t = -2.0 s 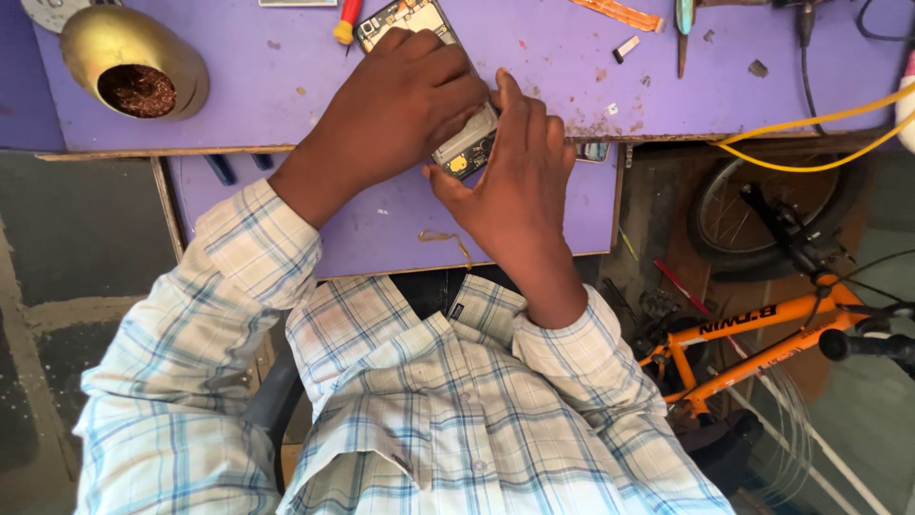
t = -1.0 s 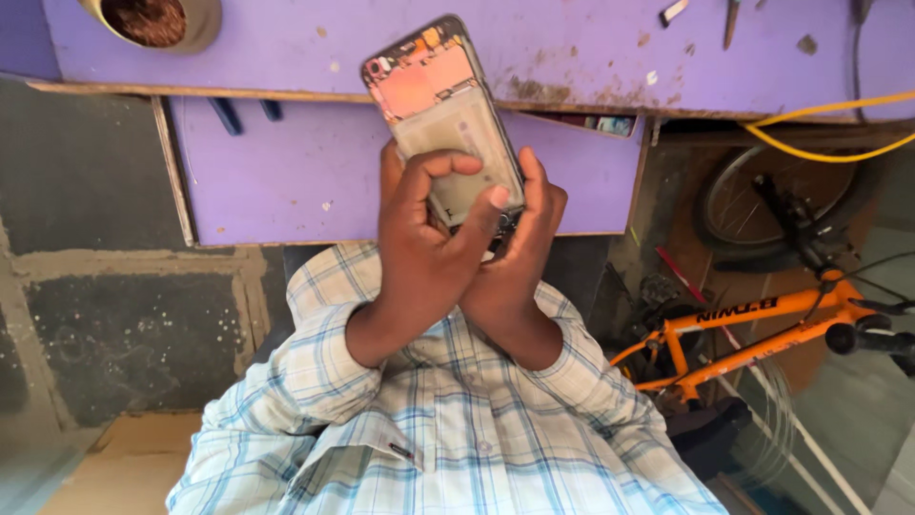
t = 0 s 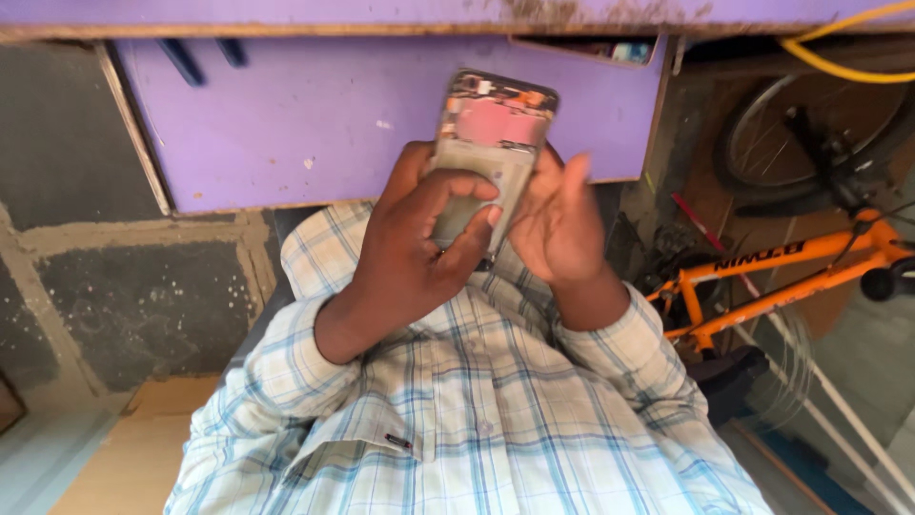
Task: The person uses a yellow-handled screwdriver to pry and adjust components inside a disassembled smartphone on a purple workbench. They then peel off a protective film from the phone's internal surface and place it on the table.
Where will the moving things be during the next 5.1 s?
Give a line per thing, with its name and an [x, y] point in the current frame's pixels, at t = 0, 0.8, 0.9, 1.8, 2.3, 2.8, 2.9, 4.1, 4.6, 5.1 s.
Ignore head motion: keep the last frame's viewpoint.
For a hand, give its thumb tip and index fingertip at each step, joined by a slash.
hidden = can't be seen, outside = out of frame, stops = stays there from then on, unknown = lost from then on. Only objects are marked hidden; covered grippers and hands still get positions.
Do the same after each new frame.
disassembled smartphone: [483, 164] [525, 166] [523, 167] [521, 170] [521, 177] [521, 168] [520, 168] [510, 175] [505, 173] [482, 156]
translucent protective film: [489, 167] [489, 167] [489, 167] [523, 183] [526, 190] [524, 177] [524, 177] [516, 180] [512, 179] [481, 160]
left hand: [494, 216]/[489, 189] [526, 249]/[506, 218] [521, 240]/[504, 210] [523, 237]/[512, 225] [524, 232]/[514, 226] [527, 223]/[516, 210] [529, 222]/[518, 209] [525, 225]/[512, 226] [519, 216]/[512, 216] [499, 199]/[489, 205]
right hand: [595, 152]/[487, 109] [652, 98]/[569, 79] [652, 102]/[562, 84] [631, 103]/[532, 80] [631, 105]/[532, 83] [638, 113]/[536, 78] [637, 113]/[535, 78] [623, 129]/[513, 96] [599, 124]/[510, 88] [495, 170]/[525, 94]

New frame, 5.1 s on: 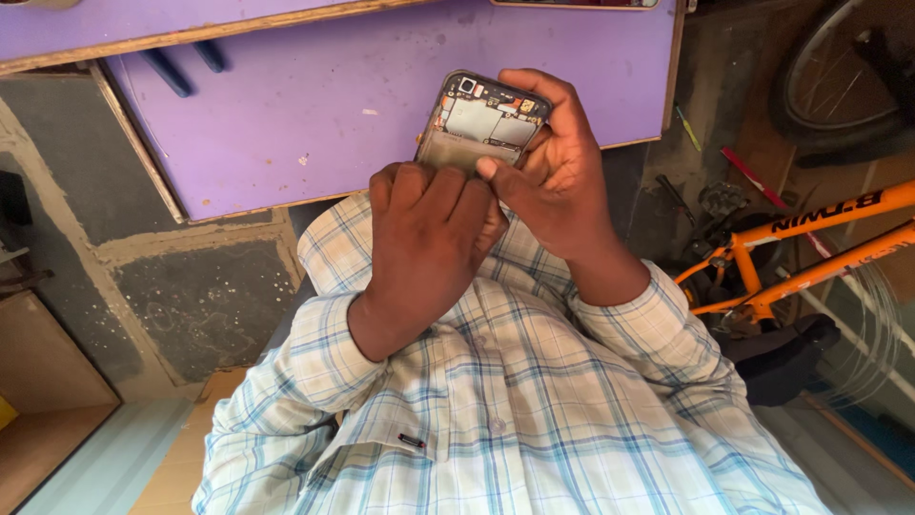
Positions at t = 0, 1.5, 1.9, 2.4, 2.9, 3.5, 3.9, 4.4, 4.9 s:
left hand: [492, 195]/[480, 203] [489, 193]/[471, 204] [485, 195]/[473, 200] [477, 215]/[474, 207] [473, 214]/[475, 196] [483, 192]/[466, 199] [482, 187]/[466, 195] [484, 202]/[477, 194] [484, 191]/[474, 194]
right hand: [484, 165]/[512, 82] [503, 162]/[514, 71] [492, 172]/[522, 64] [486, 161]/[509, 72] [500, 163]/[510, 71] [501, 168]/[523, 63] [496, 173]/[529, 64] [490, 170]/[528, 59] [498, 169]/[532, 60]

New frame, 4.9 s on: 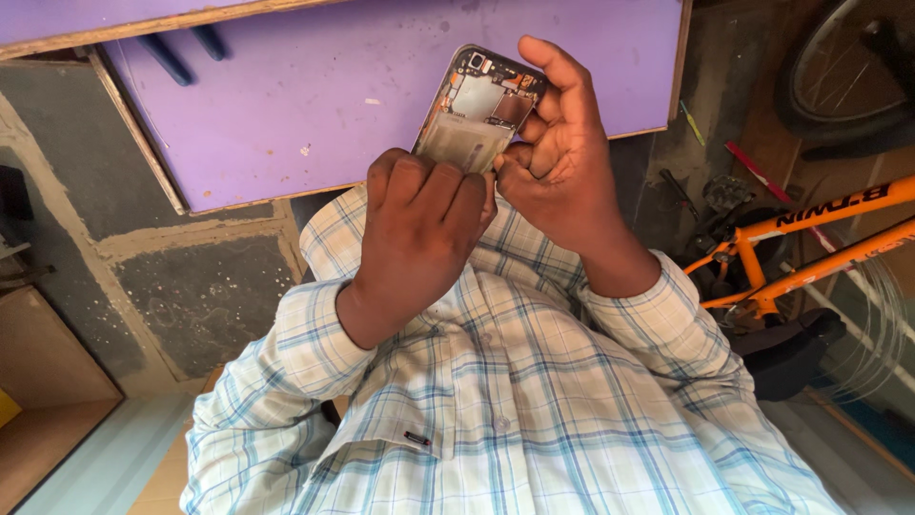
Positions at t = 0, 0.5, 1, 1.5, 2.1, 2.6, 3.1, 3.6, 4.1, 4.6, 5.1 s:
disassembled smartphone: [466, 136] [472, 136] [441, 117] [427, 115] [436, 121] [455, 130] [459, 130] [461, 128] [454, 133] [459, 124] [457, 126]
translucent protective film: [466, 147] [469, 146] [444, 129] [432, 127] [439, 132] [457, 141] [462, 144] [465, 139] [463, 141] [465, 135] [463, 132]
left hand: [487, 185]/[478, 189] [487, 194]/[482, 190] [479, 160]/[464, 162] [471, 156]/[455, 159] [473, 166]/[459, 160] [480, 170]/[469, 175] [488, 175]/[474, 182] [500, 179]/[477, 155] [476, 178]/[473, 163] [476, 180]/[473, 163] [477, 169]/[473, 155]
right hand: [501, 164]/[538, 52] [502, 162]/[539, 54] [502, 158]/[520, 117] [495, 166]/[484, 164] [480, 166]/[481, 152] [494, 147]/[496, 143] [499, 147]/[517, 143] [502, 146]/[536, 113] [490, 163]/[520, 73] [497, 162]/[529, 74] [495, 159]/[528, 71]

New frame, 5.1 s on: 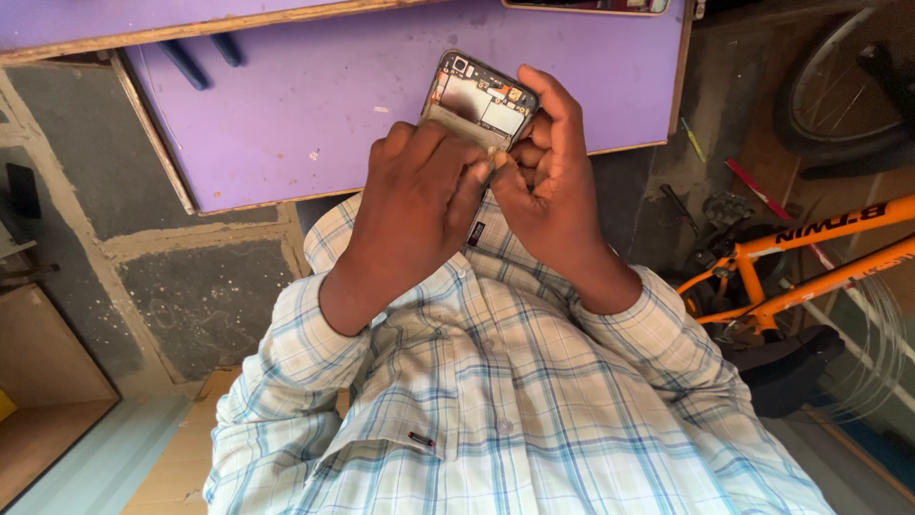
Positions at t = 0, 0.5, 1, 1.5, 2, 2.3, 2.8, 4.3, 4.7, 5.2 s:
disassembled smartphone: [465, 132] [461, 135] [463, 140] [463, 149] [461, 138] [459, 133] [452, 128] [433, 146] [430, 138] [428, 136]
translucent protective film: [470, 137] [480, 149] [478, 154] [478, 159] [476, 148] [472, 141] [468, 139] [451, 152] [449, 150] [445, 144]
left hand: [484, 174]/[480, 160] [481, 169]/[475, 159] [475, 167]/[462, 160] [471, 165]/[455, 163] [475, 165]/[464, 156] [477, 163]/[463, 154] [467, 149]/[453, 143] [465, 181]/[434, 206] [478, 178]/[458, 193] [474, 176]/[455, 179]
right hand: [501, 165]/[535, 80] [489, 165]/[523, 90] [497, 168]/[531, 88] [504, 163]/[529, 79] [497, 151]/[530, 77] [488, 155]/[528, 74] [489, 167]/[509, 87] [481, 169]/[475, 98] stops

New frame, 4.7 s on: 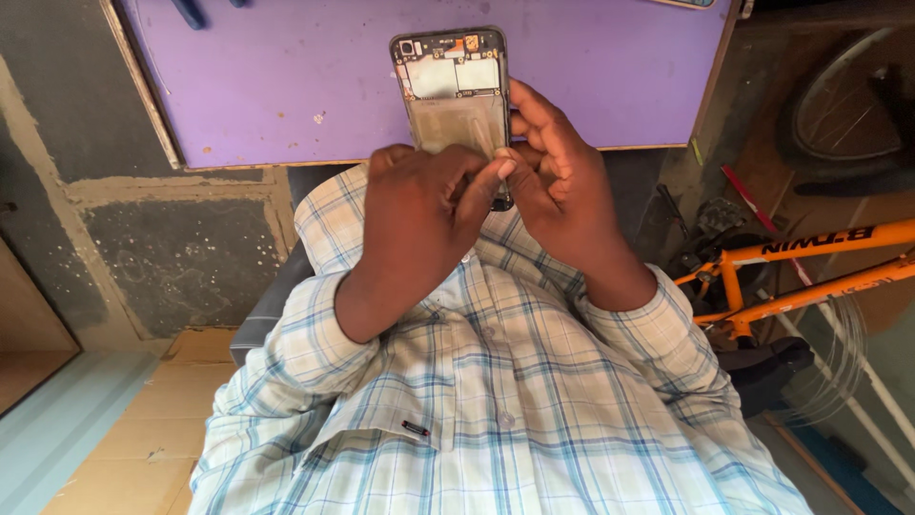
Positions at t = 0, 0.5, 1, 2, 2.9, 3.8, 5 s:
disassembled smartphone: [457, 120] [456, 118] [450, 121] [446, 128] [444, 138] [449, 128] [469, 111]
translucent protective film: [478, 136] [474, 129] [467, 126] [465, 144] [461, 153] [464, 150] [470, 137]
left hand: [506, 168]/[481, 182] [502, 166]/[480, 167] [493, 153]/[476, 159] [480, 162]/[449, 189] [473, 173]/[453, 200] [482, 184]/[457, 190] [468, 179]/[457, 173]
right hand: [501, 154]/[507, 79] [499, 155]/[508, 76] [489, 158]/[499, 87] [496, 163]/[499, 91] [493, 180]/[494, 100] [490, 167]/[496, 91] [509, 157]/[520, 76]

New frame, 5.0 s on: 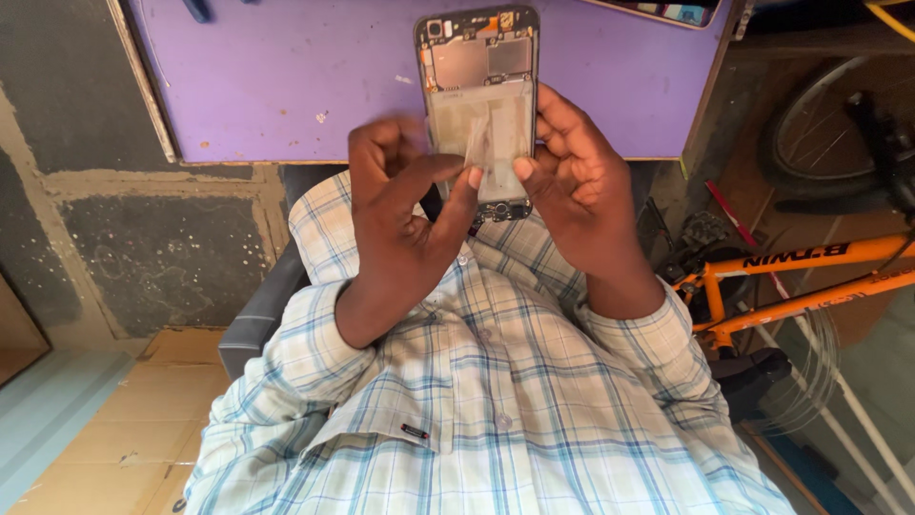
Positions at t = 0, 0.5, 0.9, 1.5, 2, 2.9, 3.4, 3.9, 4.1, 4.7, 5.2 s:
disassembled smartphone: [480, 114] [468, 96] [446, 83] [465, 86] [478, 95] [476, 97] [455, 93] [445, 86] [448, 85] [458, 86] [457, 85]
translucent protective film: [480, 140] [469, 119] [447, 113] [467, 118] [481, 127] [476, 125] [454, 119] [445, 117] [447, 116] [458, 119] [457, 118]
left hand: [476, 182]/[465, 175] [466, 156]/[454, 162] [452, 147]/[437, 152] [471, 154]/[455, 154] [485, 160]/[467, 153] [476, 159]/[461, 160] [457, 157]/[445, 158] [448, 155]/[439, 156] [450, 158]/[442, 156] [457, 159]/[449, 158] [456, 155]/[449, 153]
right hand: [518, 162]/[531, 84] [534, 167]/[559, 89] [509, 175]/[537, 164] [501, 158]/[523, 144] [508, 151]/[525, 149] [499, 157]/[510, 156] [508, 171]/[503, 158] [504, 178]/[515, 114] [504, 170]/[508, 122] stops

